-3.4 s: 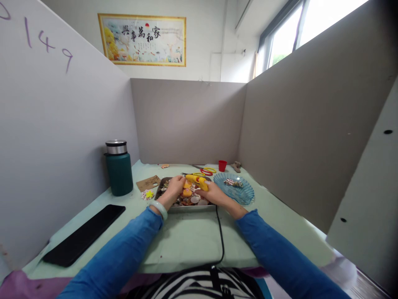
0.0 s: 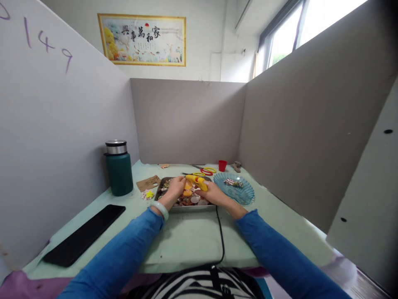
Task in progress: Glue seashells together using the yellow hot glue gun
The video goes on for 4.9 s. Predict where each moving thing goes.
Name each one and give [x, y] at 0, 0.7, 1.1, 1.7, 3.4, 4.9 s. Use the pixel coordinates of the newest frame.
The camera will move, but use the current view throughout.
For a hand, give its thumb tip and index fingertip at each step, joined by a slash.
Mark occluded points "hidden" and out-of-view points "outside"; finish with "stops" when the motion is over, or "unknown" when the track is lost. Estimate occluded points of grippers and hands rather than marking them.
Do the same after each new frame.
orange seashell cluster: [188, 189] [188, 189] [187, 189] [188, 189] [195, 190] [194, 194]

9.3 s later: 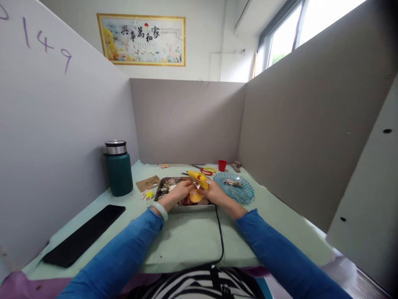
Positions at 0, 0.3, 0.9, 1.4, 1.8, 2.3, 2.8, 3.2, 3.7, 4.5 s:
left hand: [197, 186]/[196, 190] [197, 186]/[196, 190] [197, 186]/[195, 191] [196, 189]/[194, 193] [198, 193]/[197, 198] [200, 194]/[194, 199] [199, 194]/[195, 197] [198, 193]/[196, 196] [196, 188]/[195, 193] [197, 192]/[196, 193]

